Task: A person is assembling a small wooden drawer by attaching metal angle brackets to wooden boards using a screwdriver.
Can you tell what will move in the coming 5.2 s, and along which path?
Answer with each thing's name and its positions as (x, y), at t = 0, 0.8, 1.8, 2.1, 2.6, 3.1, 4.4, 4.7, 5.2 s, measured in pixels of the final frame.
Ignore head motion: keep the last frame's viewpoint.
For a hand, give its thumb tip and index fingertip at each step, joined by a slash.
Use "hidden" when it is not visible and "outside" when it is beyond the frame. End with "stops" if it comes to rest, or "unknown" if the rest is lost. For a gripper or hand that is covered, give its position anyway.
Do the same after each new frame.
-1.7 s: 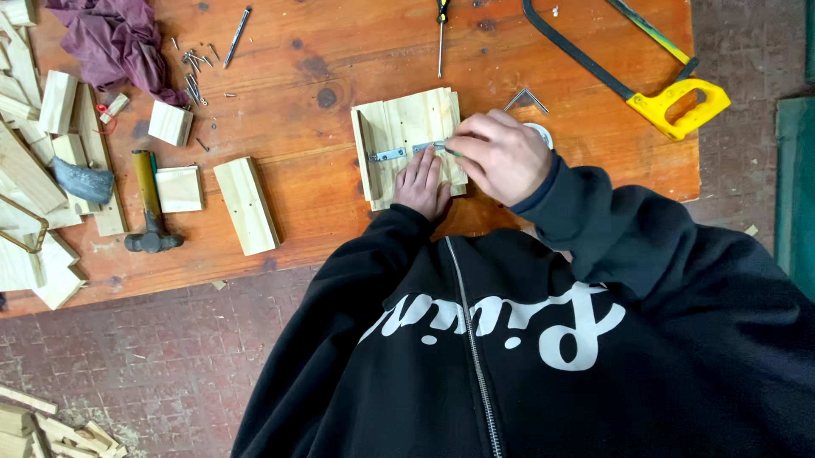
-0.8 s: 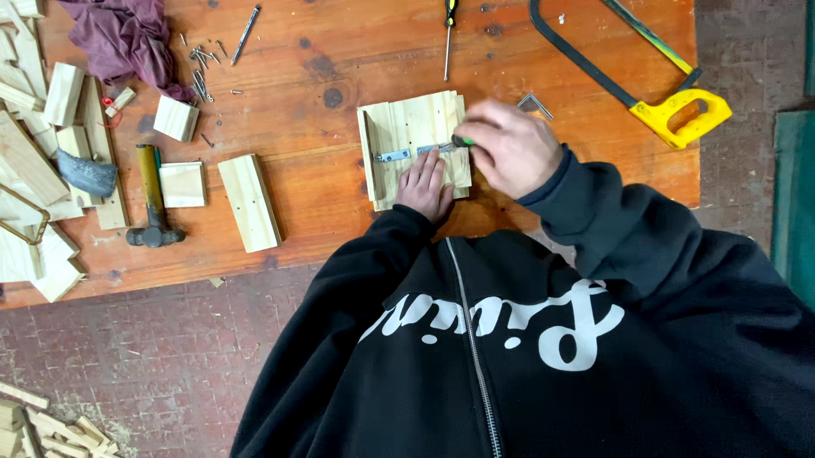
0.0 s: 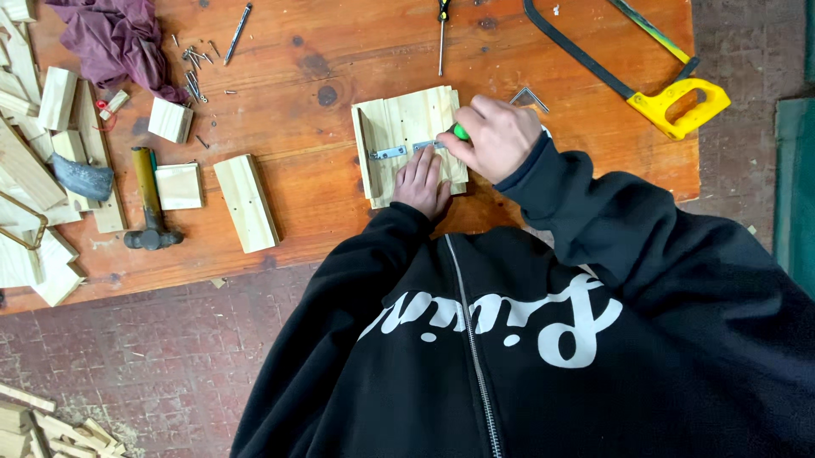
green and black screwdriver: (458, 131) (459, 140) (451, 118) (449, 119) (449, 118) (518, 74) (488, 145) (483, 163) (483, 163)
left hand: (449, 180)/(439, 156) (449, 180)/(439, 156) (458, 185)/(434, 146) (455, 184)/(434, 146) (455, 185)/(434, 146) (455, 194)/(436, 157) (468, 190)/(448, 159) (461, 194)/(449, 156) (351, 158)/(356, 159)
right hand: (446, 136)/(461, 121) (457, 150)/(465, 136) (462, 123)/(450, 109) (437, 130)/(461, 113) (448, 129)/(456, 111) (516, 116)/(538, 102) (480, 171)/(493, 153) (490, 158)/(495, 140) (468, 132)/(474, 135)

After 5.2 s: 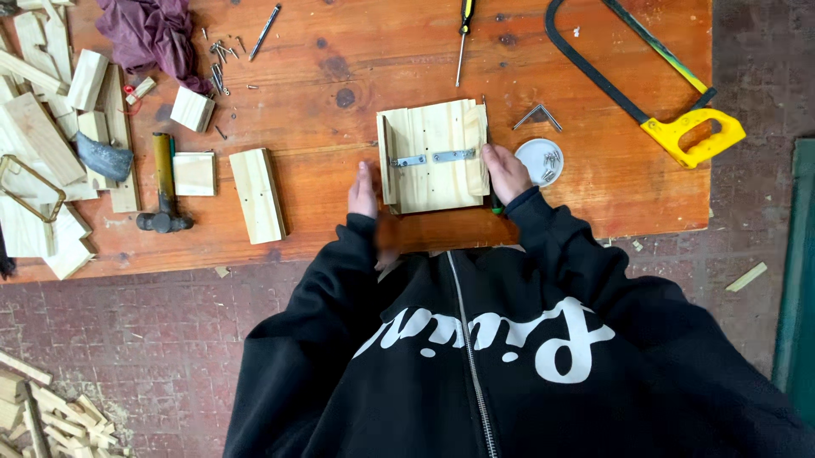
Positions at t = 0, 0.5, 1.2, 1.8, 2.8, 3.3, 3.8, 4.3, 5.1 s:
wooden drawer assembly with brackets: (433, 156) (427, 149) (430, 118) (431, 102) (425, 125) (426, 122) (423, 114) (425, 107) (425, 107)
left hand: (362, 161)/(368, 162) (362, 149)/(376, 152) (368, 114)/(378, 121) (371, 96)/(378, 105) (380, 132)/(377, 136) (377, 128)/(371, 132) (371, 119)/(367, 123) (357, 151)/(348, 147) (255, 206)/(238, 200)
right hand: (478, 145)/(484, 148) (470, 132)/(476, 138) (467, 99)/(482, 110) (467, 86)/(487, 98) (454, 146)/(472, 129) (454, 139)/(477, 114) (451, 132)/(477, 107) (464, 127)/(479, 99) (274, 202)/(285, 184)

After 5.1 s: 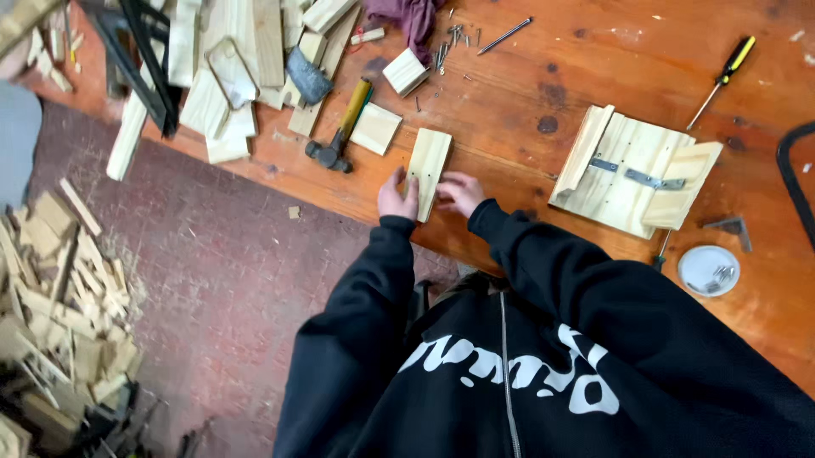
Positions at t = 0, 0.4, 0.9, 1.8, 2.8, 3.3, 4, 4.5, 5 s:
small drilled wooden board: (427, 173) (464, 201) (536, 255) (580, 261) (595, 250) (597, 251) (622, 256) (622, 256) (595, 252)
metal angle bracket: (736, 226) (736, 226) (736, 226) (736, 226) (736, 226) (736, 226) (737, 232) (750, 259) (637, 265)
left hand: (416, 181)/(402, 168) (451, 195)/(434, 181) (528, 248)/(520, 240) (565, 251)/(561, 245) (572, 242)/(570, 234) (575, 236)/(571, 228) (646, 275)/(645, 268) (604, 260)/(605, 253) (570, 253)/(568, 245)
right hand: (435, 186)/(445, 173) (474, 199)/(485, 184) (541, 263)/(551, 250) (578, 271)/(589, 256) (595, 265)/(610, 252) (691, 270)/(700, 263) (731, 254)/(745, 253) (764, 273)/(772, 268) (648, 269)/(651, 267)

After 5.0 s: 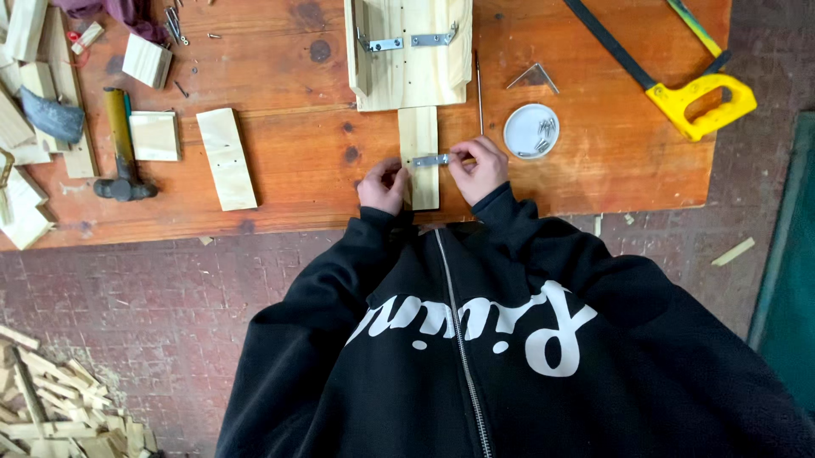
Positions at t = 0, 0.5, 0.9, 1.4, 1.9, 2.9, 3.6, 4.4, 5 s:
left hand: (402, 168)/(398, 161) (406, 165)/(400, 160) (411, 168)/(407, 160) (416, 167)/(411, 160) (418, 168)/(414, 160) (418, 167)/(411, 160) (416, 163)/(413, 159) (429, 160)/(406, 151) (428, 160)/(406, 156)
right hand: (454, 155)/(453, 152) (427, 171)/(439, 144) (444, 163)/(442, 148) (448, 161)/(445, 146) (451, 162)/(448, 146) (519, 146)/(519, 136) (526, 147)/(518, 143) (452, 153)/(451, 149) (448, 160)/(436, 138)

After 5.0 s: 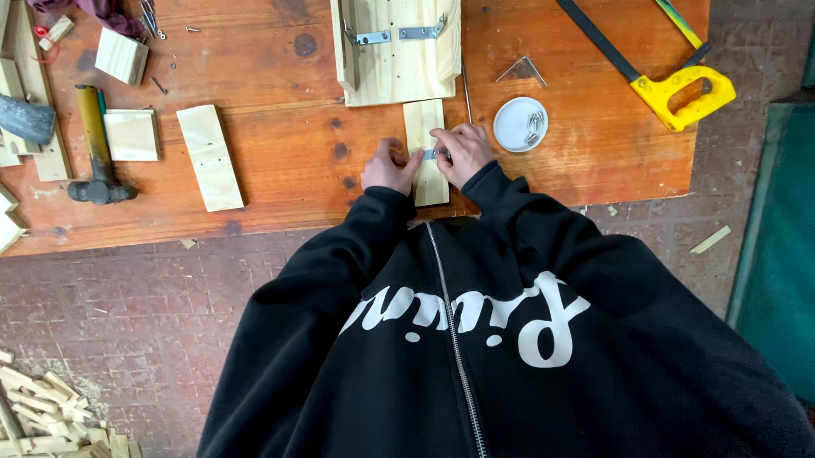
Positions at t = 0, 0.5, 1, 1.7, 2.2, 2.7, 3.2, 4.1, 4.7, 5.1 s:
green and black screwdriver: (467, 104) (467, 104) (467, 104) (467, 104) (467, 104) (478, 130) (533, 131) (460, 157) (446, 161) (435, 155)
left hand: (423, 154)/(400, 150) (423, 154)/(401, 150) (423, 153)/(402, 151) (426, 153)/(403, 151) (426, 153)/(404, 152) (424, 154)/(405, 152) (432, 157)/(429, 155) (435, 157)/(432, 153) (431, 161)/(425, 154) (432, 160)/(425, 160)
right hand: (443, 154)/(431, 131) (441, 158)/(432, 142) (438, 153)/(428, 140) (437, 155)/(427, 136) (439, 156)/(428, 134) (471, 138)/(476, 129) (530, 147)/(541, 131) (472, 157)/(456, 123) (438, 173)/(432, 165) (440, 164)/(429, 156)

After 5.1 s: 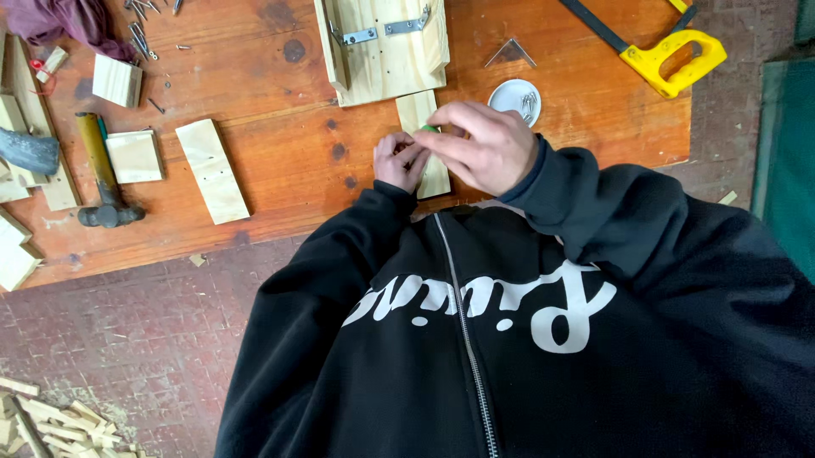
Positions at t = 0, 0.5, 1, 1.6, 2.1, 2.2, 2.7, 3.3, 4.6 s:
green and black screwdriver: (429, 131) (442, 132) (440, 149) (441, 135) (438, 149) (438, 152) (580, 93) (476, 126) (477, 120)
small drilled wooden board: (424, 144) (424, 144) (424, 145) (423, 146) (424, 144) (425, 145) (428, 145) (444, 141) (450, 138)
metal angle bracket: (421, 150) (422, 147) (421, 149) (420, 150) (416, 150) (420, 149) (432, 146) (447, 143) (453, 140)
left hand: (428, 148)/(421, 149) (425, 151)/(421, 139) (411, 156)/(412, 145) (409, 157)/(411, 146) (410, 157)/(411, 145) (411, 157)/(412, 145) (415, 156)/(416, 142) (430, 156)/(431, 142) (437, 152)/(435, 140)
right hand: (435, 145)/(424, 138) (434, 141)/(437, 128) (433, 152)/(437, 142) (435, 155)/(432, 139) (433, 161)/(420, 150) (436, 158)/(427, 148) (582, 94)/(594, 89) (479, 157)/(490, 136) (494, 108)/(492, 102)

